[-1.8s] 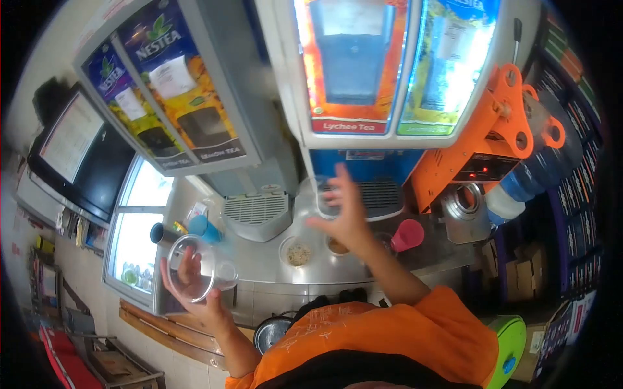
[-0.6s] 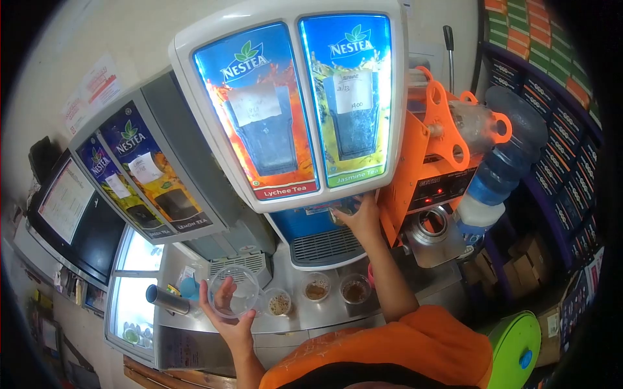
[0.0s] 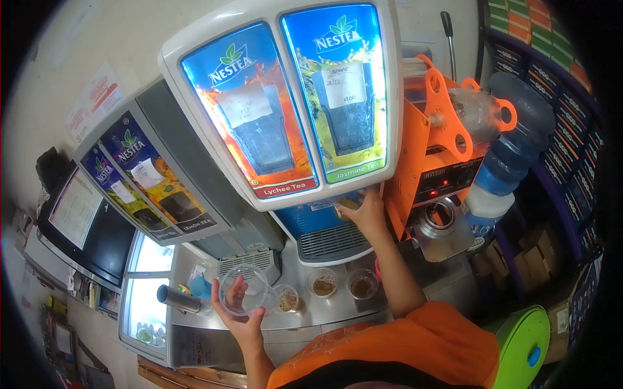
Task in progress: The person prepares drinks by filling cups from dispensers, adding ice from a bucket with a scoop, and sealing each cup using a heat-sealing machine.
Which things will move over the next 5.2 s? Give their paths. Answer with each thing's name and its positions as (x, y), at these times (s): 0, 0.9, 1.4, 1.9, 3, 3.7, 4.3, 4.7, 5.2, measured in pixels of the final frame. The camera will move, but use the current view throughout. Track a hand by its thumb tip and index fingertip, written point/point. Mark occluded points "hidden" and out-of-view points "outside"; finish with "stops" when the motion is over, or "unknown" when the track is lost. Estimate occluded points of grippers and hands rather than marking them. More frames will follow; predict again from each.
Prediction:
clear plastic cup: (349, 206) (353, 200) (351, 202) (352, 197) (354, 203) (361, 215) (439, 279) (416, 276) (411, 266)
clear plastic cup: (244, 291) (233, 320) (229, 326) (228, 320) (241, 321) (295, 249) (349, 201) stops
left hand: (266, 309)/(215, 280) (254, 330)/(205, 311) (250, 335)/(200, 320) (249, 330)/(202, 313) (263, 332)/(224, 313) (312, 265)/(276, 238) (366, 204)/(340, 192) stops
right hand: (337, 206)/(361, 181) (348, 192)/(368, 174) (340, 201)/(373, 180) (338, 197)/(374, 171) (339, 205)/(365, 174) (351, 228)/(375, 191) (428, 291)/(453, 255) (408, 285)/(428, 265) (407, 284)/(428, 255)

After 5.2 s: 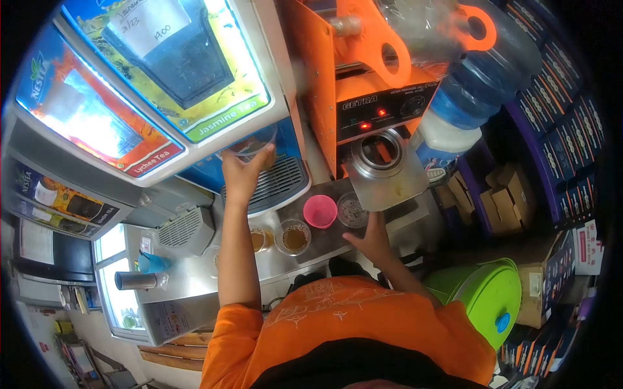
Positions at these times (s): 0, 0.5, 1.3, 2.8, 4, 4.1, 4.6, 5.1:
clear plastic cup: (254, 150) (254, 151) (251, 141) (254, 150) (250, 172) (272, 197) (470, 252) (488, 259)
green bucket lid with blue knob: (492, 311) (492, 311) (490, 320) (551, 280) stops
metal ice scoop: hidden hidden hidden (472, 289) (466, 290) (468, 292) (456, 283) (463, 292)
left hand: (270, 147)/(241, 137) (268, 149)/(245, 137) (260, 140)/(245, 124) (269, 141)/(248, 132) (258, 168)/(227, 155) (284, 198)/(247, 173) (481, 279)/(460, 211) (483, 285)/(490, 235)
right hand: (346, 236)/(370, 200) (467, 248)/(481, 235) (498, 319)/(511, 313) (562, 281)/(575, 280) (472, 305)/(474, 301) (473, 308)/(474, 304) (459, 283)/(458, 283) (469, 304)/(468, 302)

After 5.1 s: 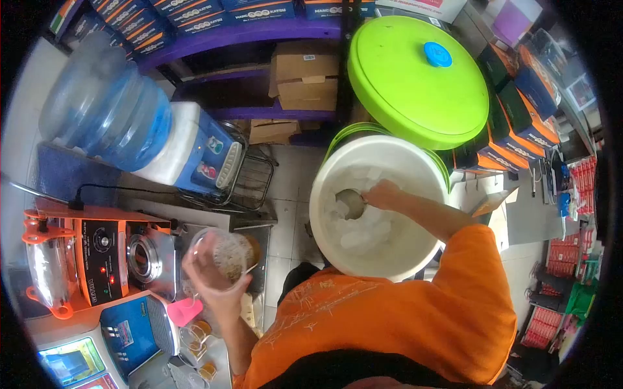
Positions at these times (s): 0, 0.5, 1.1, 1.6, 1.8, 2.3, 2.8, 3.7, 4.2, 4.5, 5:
clear plastic cup: (222, 258) (276, 222) (294, 213) (290, 209) (293, 209) (291, 212) (294, 208) (332, 233) (193, 373) outside outside
metal ice scoop: (350, 203) (352, 210) (337, 219) (374, 187) (353, 178) (355, 192) (382, 200) (377, 242) (284, 200) (276, 216) (323, 205)
left hand: (254, 275)/(194, 243) (294, 237)/(255, 211) (307, 231)/(282, 201) (308, 223)/(274, 197) (312, 222)/(278, 197) (309, 225)/(276, 201) (310, 224)/(276, 196) (347, 254)/(312, 218) (202, 378)/(176, 387) outside (210, 388)/outside
right hand: (372, 200)/(371, 199) (381, 220)/(380, 210) (377, 230)/(381, 216) (399, 198)/(402, 193) (361, 194)/(363, 191) (377, 205)/(379, 198) (408, 225)/(417, 216) (444, 255)/(453, 245) (333, 209)/(331, 195) (321, 228)/(319, 212) (368, 221)/(375, 212)

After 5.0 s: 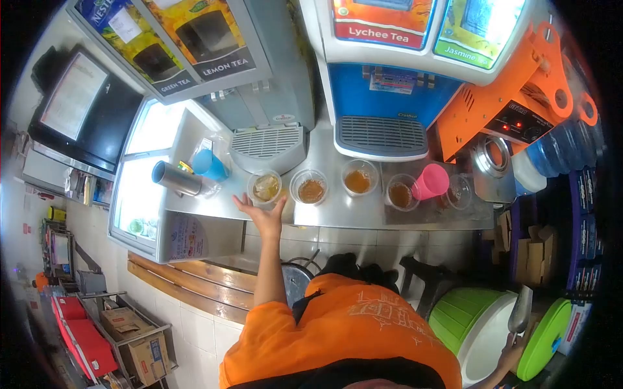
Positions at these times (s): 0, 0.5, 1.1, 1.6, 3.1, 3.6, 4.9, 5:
clear plastic cup: (310, 189) (303, 186) (419, 212) (511, 261) (517, 295) (511, 291) (517, 294) (520, 293)
metal ice scoop: (520, 311) (512, 332) (489, 312) (484, 312) (527, 336) (483, 311) (532, 331) (533, 326)
left hand: (281, 196)/(238, 195) (326, 192)/(297, 178) (444, 227)/(417, 198) (513, 282)/(522, 243) (508, 309)/(526, 285) (502, 305)/(517, 279) (506, 308)/(522, 279) (508, 307)/(524, 277)
right hand: (510, 338)/(512, 339) (497, 357)/(499, 361) (496, 322)/(496, 322) (481, 326)/(481, 327) (519, 357)/(522, 358) (482, 323)/(481, 322) (527, 358)/(531, 359) (529, 354)/(533, 354)

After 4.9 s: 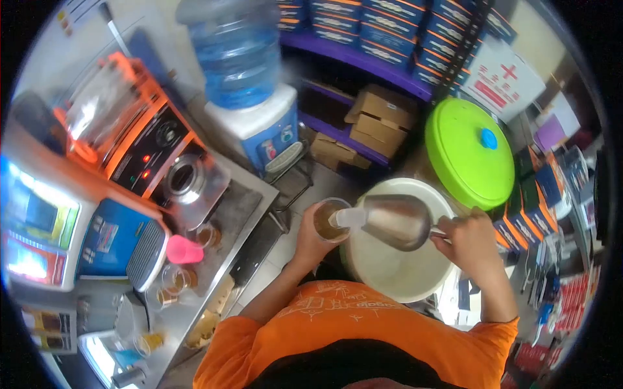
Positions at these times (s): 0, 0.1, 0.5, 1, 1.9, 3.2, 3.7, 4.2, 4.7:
clear plastic cup: (332, 220) (325, 221) (287, 247) (207, 304) (150, 331) hidden (168, 327) stops
clear plastic cup: (164, 295) (164, 295) (164, 295) (164, 295) (164, 295) (154, 325) (201, 271) (283, 225) (311, 207)
metal ice scoop: (396, 221) (386, 220) (340, 238) (223, 282) (234, 246) (395, 215) (393, 213) (381, 213) (373, 219)
left hand: (346, 236)/(321, 202) (341, 238)/(312, 205) (308, 258)/(276, 229) (232, 314)/(194, 289) (158, 326)/(145, 335) (164, 315)/(149, 324) (216, 271)/(179, 267) (309, 234)/(269, 210) (330, 221)/(303, 194)
right hand: (437, 240)/(447, 233) (430, 238)/(439, 230) (387, 249)/(395, 238) (281, 292)/(274, 290) (273, 281)/(277, 278) (404, 223)/(405, 219) (406, 219)/(408, 222) (396, 216)/(397, 218) (387, 223)/(388, 223)

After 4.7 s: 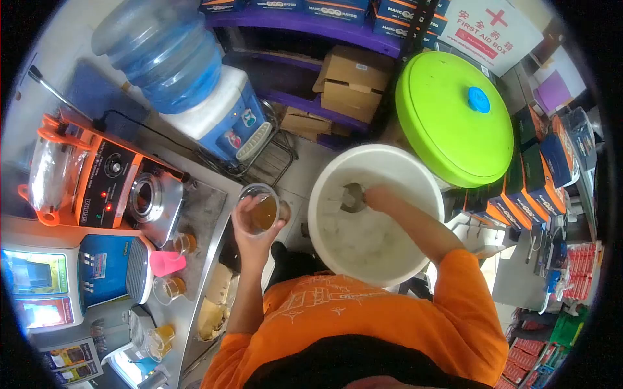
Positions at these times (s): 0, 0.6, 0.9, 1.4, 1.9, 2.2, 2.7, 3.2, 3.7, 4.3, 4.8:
clear plastic cup: (261, 210) (281, 194) (296, 205) (302, 213) (292, 217) (292, 221) (273, 232) (271, 230) (279, 222) (286, 239) (222, 290)
metal ice scoop: (352, 197) (352, 229) (363, 230) (346, 223) (346, 216) (355, 202) (352, 197) (348, 202) (350, 219) (332, 239) (224, 271)
left hand: (282, 223)/(249, 198) (296, 211)/(268, 178) (307, 219)/(288, 188) (312, 228)/(296, 195) (309, 231)/(281, 197) (310, 236)/(280, 201) (295, 246)/(261, 219) (291, 241)/(256, 214) (295, 236)/(263, 207) (300, 249)/(276, 221) (245, 296)/(207, 274)
right hand: (368, 200)/(370, 200) (380, 242)/(385, 232) (393, 248)/(399, 238) (387, 241)/(397, 232) (395, 238)/(406, 227) (405, 226)/(415, 215) (361, 208)/(365, 203) (359, 205)/(363, 204) (374, 240)/(382, 235) (377, 256)/(388, 242) (273, 289)/(268, 283)

